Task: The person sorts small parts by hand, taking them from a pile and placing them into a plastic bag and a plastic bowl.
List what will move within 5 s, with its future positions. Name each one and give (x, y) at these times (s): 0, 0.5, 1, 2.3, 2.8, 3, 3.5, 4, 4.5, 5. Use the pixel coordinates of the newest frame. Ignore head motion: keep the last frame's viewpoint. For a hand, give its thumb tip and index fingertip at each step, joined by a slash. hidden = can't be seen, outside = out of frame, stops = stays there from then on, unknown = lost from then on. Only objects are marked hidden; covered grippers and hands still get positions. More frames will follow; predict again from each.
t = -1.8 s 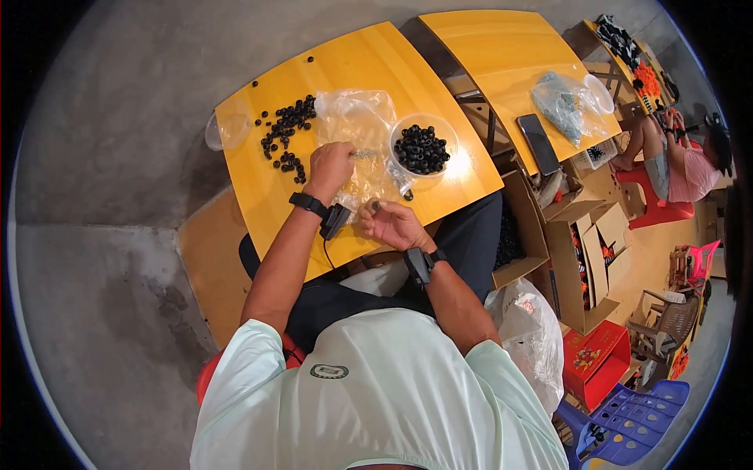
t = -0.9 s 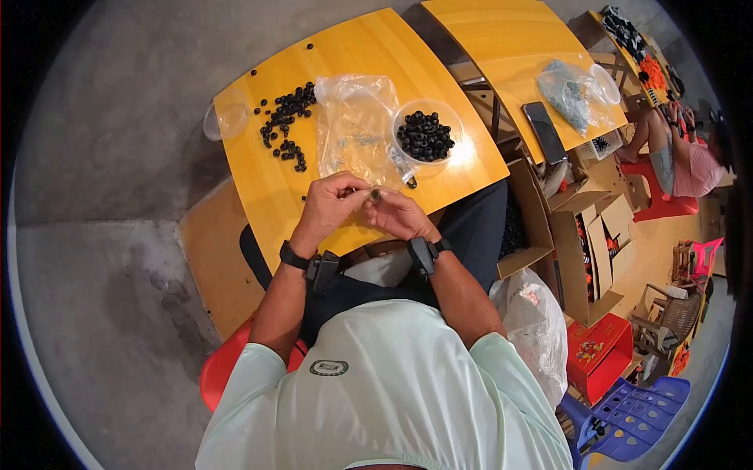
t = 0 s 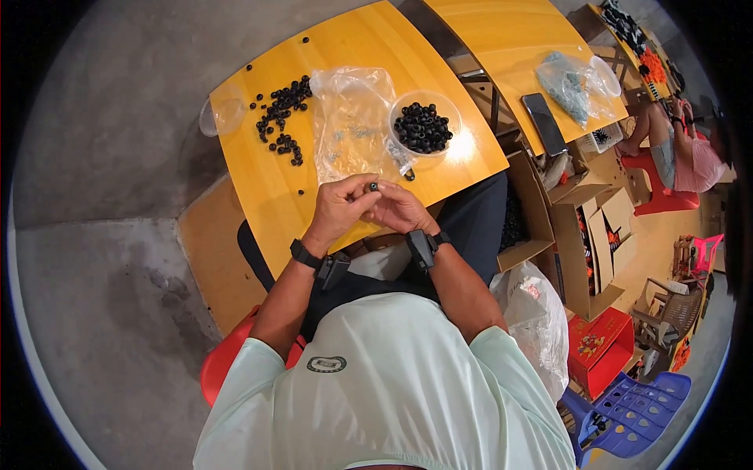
small black plastic plug: (300, 192) (300, 192) (300, 192) (333, 200) (301, 205) (301, 203) (305, 207) (302, 204) (303, 207) (323, 200)
left hand: (373, 195)/(378, 183) (369, 199)/(371, 187) (297, 200)/(294, 189) (330, 205)/(332, 199) (300, 212)/(299, 205) (298, 207)/(297, 203) (305, 213)/(302, 210) (304, 209)/(302, 202) (305, 209)/(303, 205) (321, 204)/(326, 196)

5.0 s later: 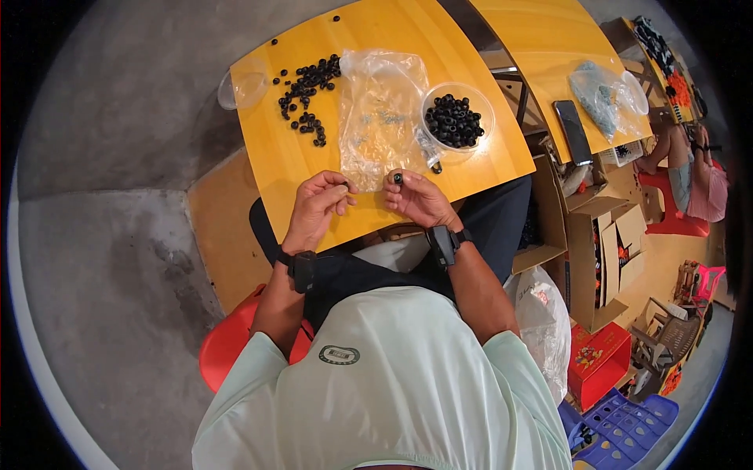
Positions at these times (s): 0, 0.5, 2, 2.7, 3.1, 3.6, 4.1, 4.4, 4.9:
black hollow plastic bead: (398, 179) (398, 179) (392, 182) (391, 181) (382, 182) (383, 184) (391, 184) (394, 186) (387, 184)
small black plastic plug: (346, 184) (362, 190) (386, 182) hidden hidden hidden hidden hidden hidden
left hand: (343, 189)/(349, 180) (357, 194)/(363, 186) (388, 187)/(385, 182) (389, 188)/(393, 177) (383, 186)/(385, 180) (385, 190)/(381, 186) (395, 195)/(393, 184) (393, 195)/(394, 182) (385, 190)/(388, 186)
right hand: (406, 174)/(398, 183) (406, 175)/(396, 182) (399, 180)/(387, 181) (397, 178)/(383, 181) (389, 180)/(378, 187) (389, 182)/(379, 192) (399, 182)/(385, 189) (403, 182)/(389, 188) (397, 183)/(386, 191)

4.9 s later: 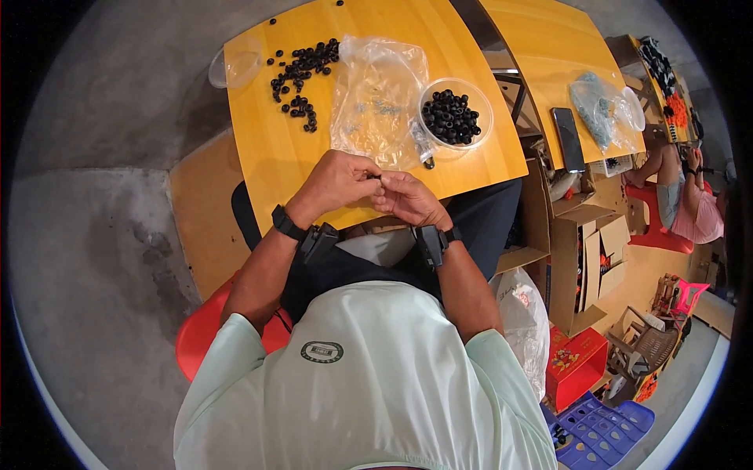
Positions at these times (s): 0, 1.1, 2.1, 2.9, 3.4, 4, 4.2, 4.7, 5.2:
black hollow plastic bead: (376, 176) hidden (382, 169) (409, 167) (526, 187) (554, 226) (551, 213) hidden hidden
left hand: (374, 182)/(377, 178) (388, 173)/(376, 179) (352, 157)/(362, 168) (350, 169)/(348, 172) (354, 171)/(351, 172) (351, 170)/(348, 173) (344, 169)/(341, 172) (351, 172)/(348, 173) (321, 147)/(320, 145)
right hand: (386, 176)/(375, 183) (375, 183)/(365, 187) (393, 168)/(372, 172) (421, 166)/(401, 165) (533, 188)/(518, 177) (562, 228)/(554, 222) (559, 222)/(552, 210) (563, 227)/(552, 216) (461, 167)/(448, 162)

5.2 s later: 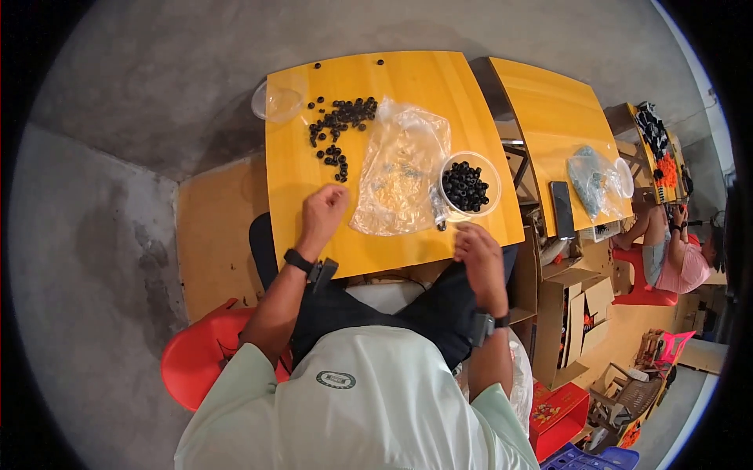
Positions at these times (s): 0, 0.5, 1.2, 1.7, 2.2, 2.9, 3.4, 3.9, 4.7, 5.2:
black hollow plastic bead: hidden (334, 179) (338, 181) (324, 197) (326, 195) (372, 234) (403, 224) (416, 215) stops
left hand: (347, 196)/(346, 195) (338, 185)/(333, 179) (337, 182)/(339, 176) (327, 202)/(325, 195) (328, 203)/(328, 190) (376, 240)/(383, 229) (373, 226)/(374, 218) (348, 180)/(345, 174) (389, 163)/(391, 158) (395, 202)/(400, 197)
right hand: (470, 231)/(458, 226) (404, 215)/(396, 212) (404, 215)/(396, 213) (401, 213)/(393, 210) (388, 226)/(380, 224) (381, 231)/(373, 237) (409, 224)/(401, 227) (423, 216)/(415, 217) (422, 215)/(415, 219) (421, 212)/(412, 210)

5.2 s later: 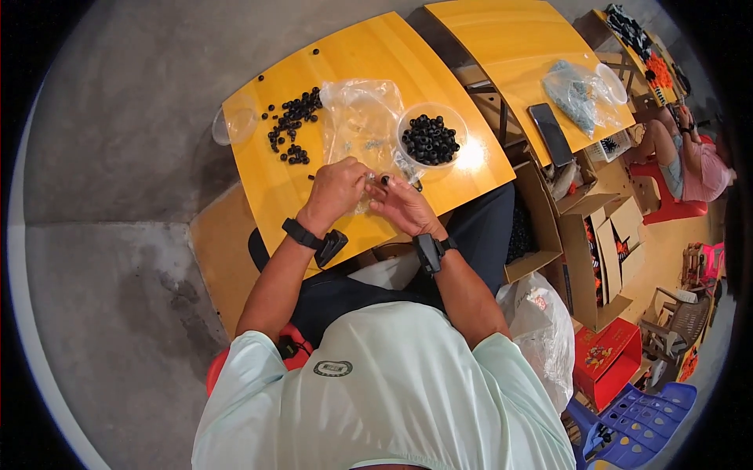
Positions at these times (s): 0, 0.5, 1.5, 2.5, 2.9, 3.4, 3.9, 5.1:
black hollow plastic bead: (385, 180) (381, 182) (373, 189) (372, 190) (374, 188) (375, 188) stops
left hand: (363, 178)/(367, 172) (361, 183)/(359, 181) (362, 192)/(359, 193) (363, 188)/(361, 189) (352, 169)/(351, 168) (353, 152)/(350, 139) (356, 148)/(352, 146) (378, 191)/(382, 183)
right hand: (391, 179)/(382, 180) (388, 182)/(377, 180) (379, 191)/(370, 184) (379, 192)/(368, 186) (382, 190)/(373, 186) (382, 188)/(371, 186) (384, 186)/(374, 184) (387, 184)/(376, 190)

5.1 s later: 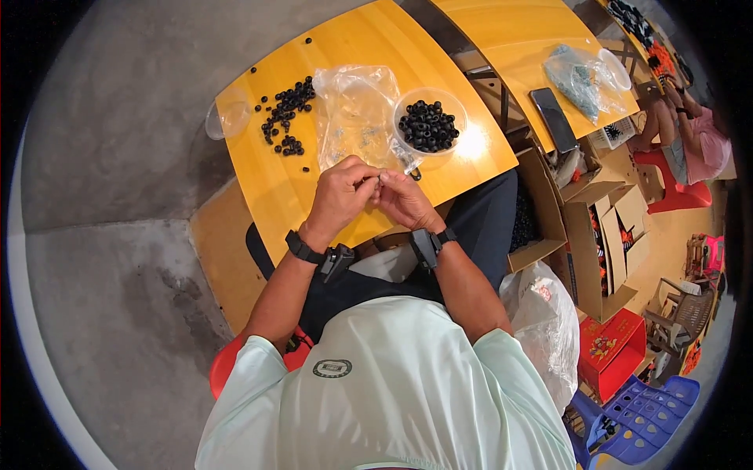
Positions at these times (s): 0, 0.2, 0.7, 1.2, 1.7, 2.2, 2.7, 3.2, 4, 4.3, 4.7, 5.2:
small black plastic plug: (306, 169) (306, 169) (306, 169) (306, 169) (306, 169) (324, 173) (370, 174) (370, 177) hidden hidden hidden hidden
left hand: (374, 181)/(379, 172) (380, 184)/(381, 172) (379, 184)/(381, 173) (381, 186)/(382, 172) (303, 170)/(303, 161) (326, 180)/(327, 174) (368, 180)/(372, 172) (370, 181)/(377, 173) (370, 181)/(374, 174) (370, 182)/(375, 174) (373, 184)/(379, 166) (377, 183)/(377, 171)

